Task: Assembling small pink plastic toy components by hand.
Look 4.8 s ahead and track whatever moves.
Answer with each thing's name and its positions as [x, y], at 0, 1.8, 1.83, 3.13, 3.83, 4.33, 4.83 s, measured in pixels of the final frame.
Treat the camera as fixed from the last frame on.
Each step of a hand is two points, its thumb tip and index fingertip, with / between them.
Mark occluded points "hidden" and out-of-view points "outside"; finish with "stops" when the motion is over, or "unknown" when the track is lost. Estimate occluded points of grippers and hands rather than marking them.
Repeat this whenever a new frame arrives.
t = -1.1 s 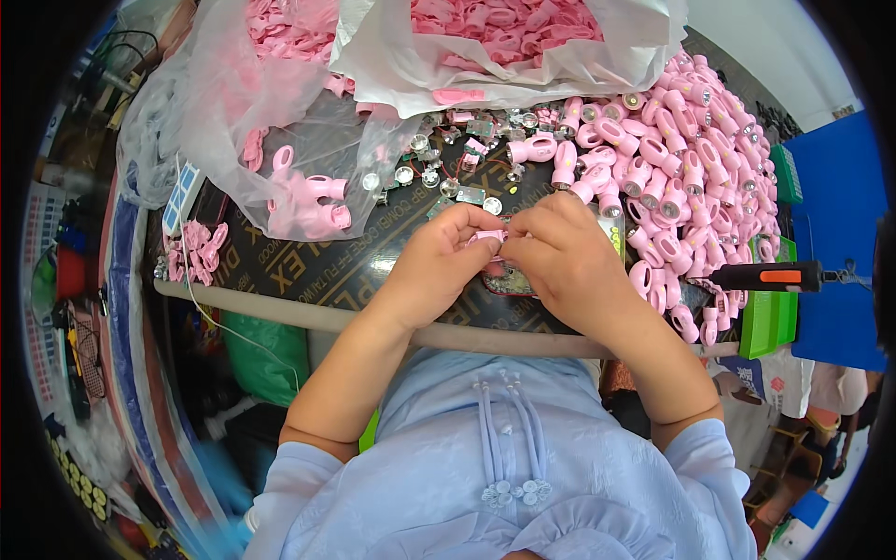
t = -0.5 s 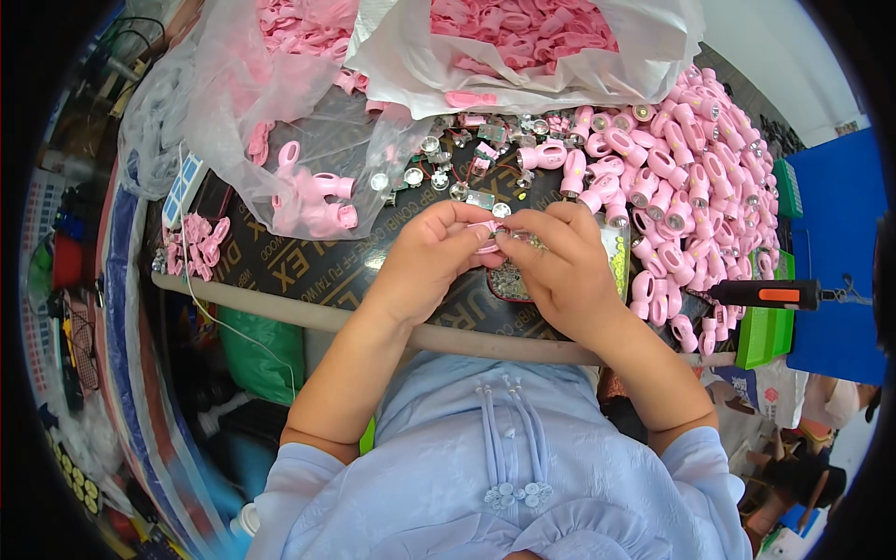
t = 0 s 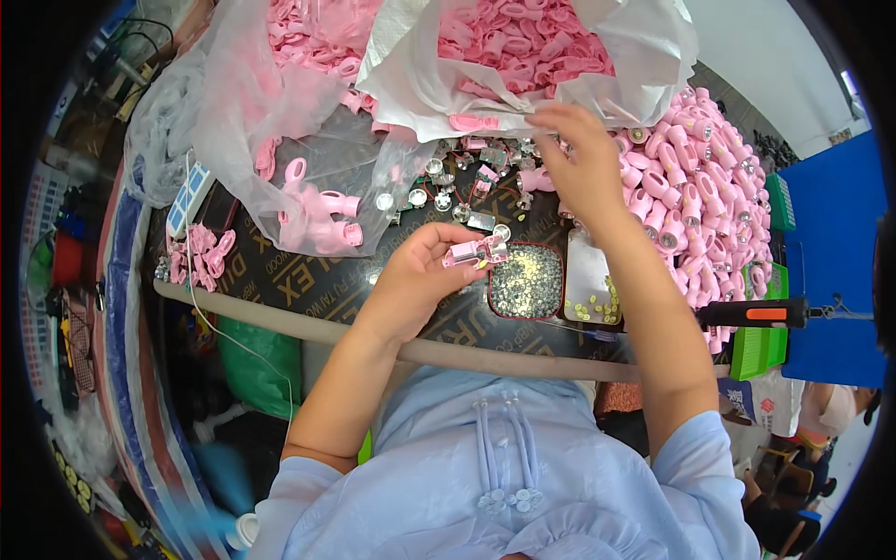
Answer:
pink toy shell half with electronics: [473, 253] [478, 271] [478, 272] [477, 272] [488, 268] [502, 272] [560, 259]
pink toy cover shell: hidden [481, 258] [481, 258] [478, 258] [489, 255] [502, 259] [563, 247]
left hand: [475, 265]/[476, 238] [475, 291]/[469, 227] [476, 292]/[471, 227] [465, 278]/[476, 229] [454, 263]/[483, 231] [469, 261]/[495, 233] [515, 278]/[521, 272]
right hand: [545, 136]/[536, 120] [504, 288]/[499, 247] [504, 287]/[499, 247] [497, 294]/[491, 247] [504, 282]/[500, 242] [515, 286]/[510, 246] [569, 277]/[573, 235]

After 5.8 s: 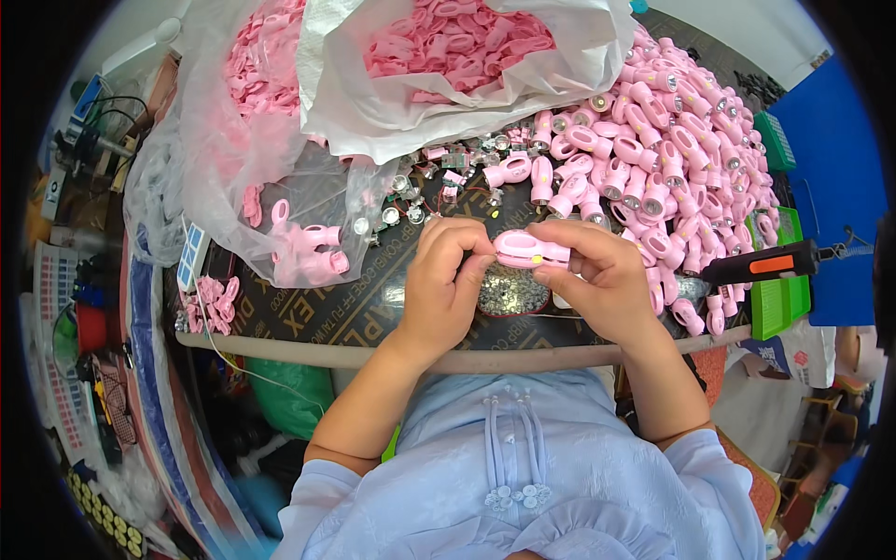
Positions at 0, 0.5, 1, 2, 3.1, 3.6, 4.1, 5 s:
pink toy shell half with electronics: [528, 260] [528, 256] [525, 268] [576, 171] hidden hidden hidden hidden
pink toy cover shell: [529, 246] [530, 243] [527, 254] [576, 161] hidden hidden hidden hidden
small wired battery and light module: hidden hidden hidden hidden [425, 239] [473, 250] [486, 254] [475, 256]
left hand: [487, 256]/[484, 247] [491, 265]/[487, 252] [503, 281]/[509, 236] [455, 256]/[452, 210] [414, 235]/[418, 230] [411, 249]/[408, 238] [287, 211]/[281, 196] [460, 257]/[456, 249]
right hand: [540, 272]/[535, 228] [536, 267]/[538, 229] [536, 285]/[536, 239] [587, 189]/[589, 165] [577, 195]/[565, 182] [479, 248]/[467, 245] [503, 247]/[473, 243] [478, 269]/[476, 247]

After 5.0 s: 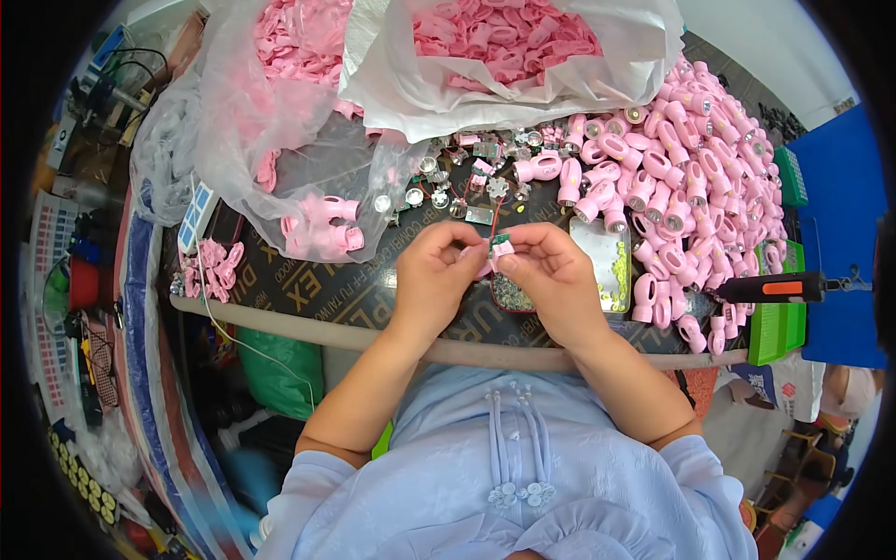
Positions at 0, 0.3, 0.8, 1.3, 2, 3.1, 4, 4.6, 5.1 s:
small wired battery and light module: [501, 248] [512, 240] [498, 256] [496, 259] [504, 259] [504, 256] [493, 264] [477, 262] [476, 262]
left hand: [482, 248]/[478, 239] [493, 267]/[496, 235] [478, 262]/[490, 236] [480, 262]/[495, 242] [478, 259]/[499, 236] [491, 270]/[492, 265] [490, 282]/[497, 248] [482, 272]/[485, 250] [467, 262]/[473, 235]
right hand: [502, 261]/[502, 238] [510, 253]/[512, 233] [510, 265]/[503, 244] [511, 269]/[496, 246] [517, 276]/[510, 246] [519, 262]/[517, 252] [519, 274]/[517, 262] [528, 272]/[516, 247] [554, 161]/[550, 147]

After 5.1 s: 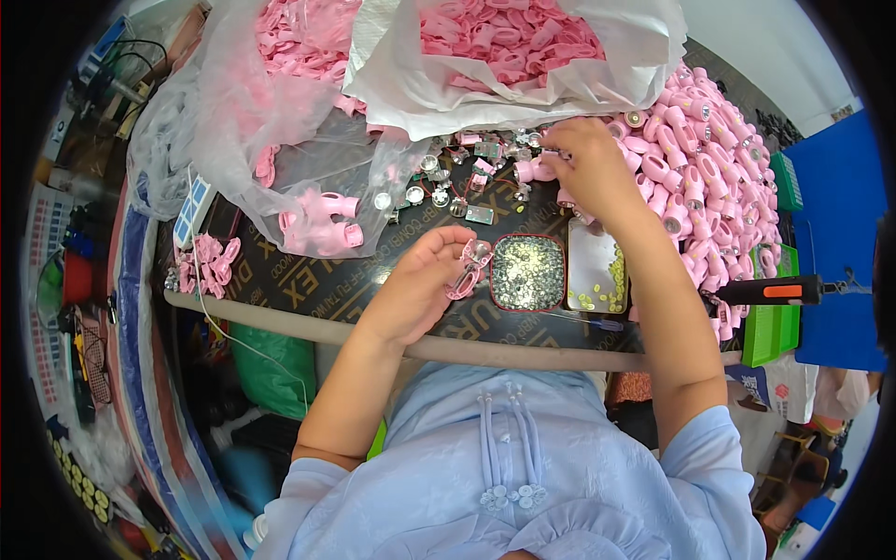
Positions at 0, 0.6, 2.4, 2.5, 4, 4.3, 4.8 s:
small wired battery and light module: [473, 262] [481, 255] [497, 245] [497, 244] hidden [451, 236] hidden
pink toy shell half: [469, 270] [478, 259] [500, 249] [499, 248] hidden [454, 240] [488, 261]
pink toy cover shell: hidden hidden hidden hidden hidden [525, 93] [491, 247]
left hand: [465, 261]/[470, 235] [476, 279]/[481, 241] [504, 270]/[502, 219] [504, 267]/[500, 217] unknown
right hand: [551, 162]/[548, 148] [594, 294]/[592, 286] [543, 287]/[528, 254] [542, 286]/[528, 252] [530, 98]/[524, 87] [538, 118]/[538, 86] [513, 272]/[509, 231]

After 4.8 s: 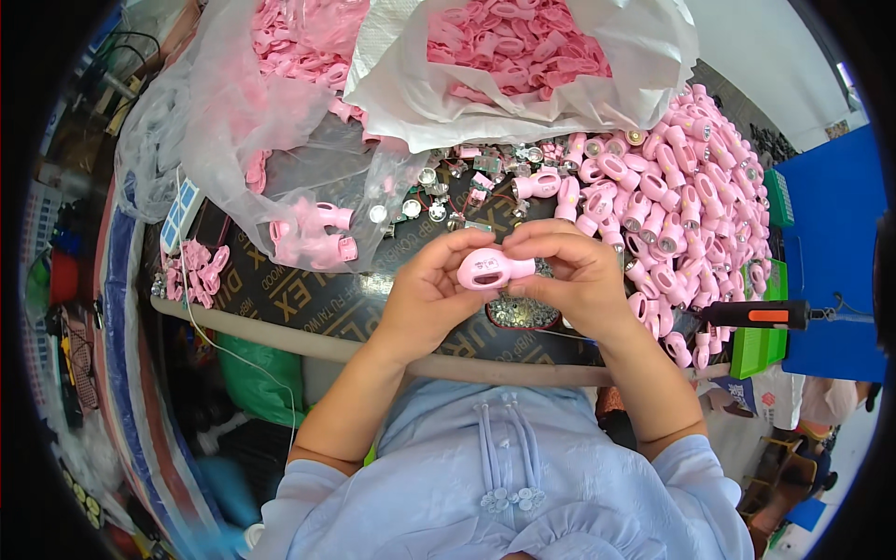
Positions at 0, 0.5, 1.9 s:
left hand: [490, 295]/[490, 238] [482, 297]/[481, 234] [472, 288]/[472, 230]

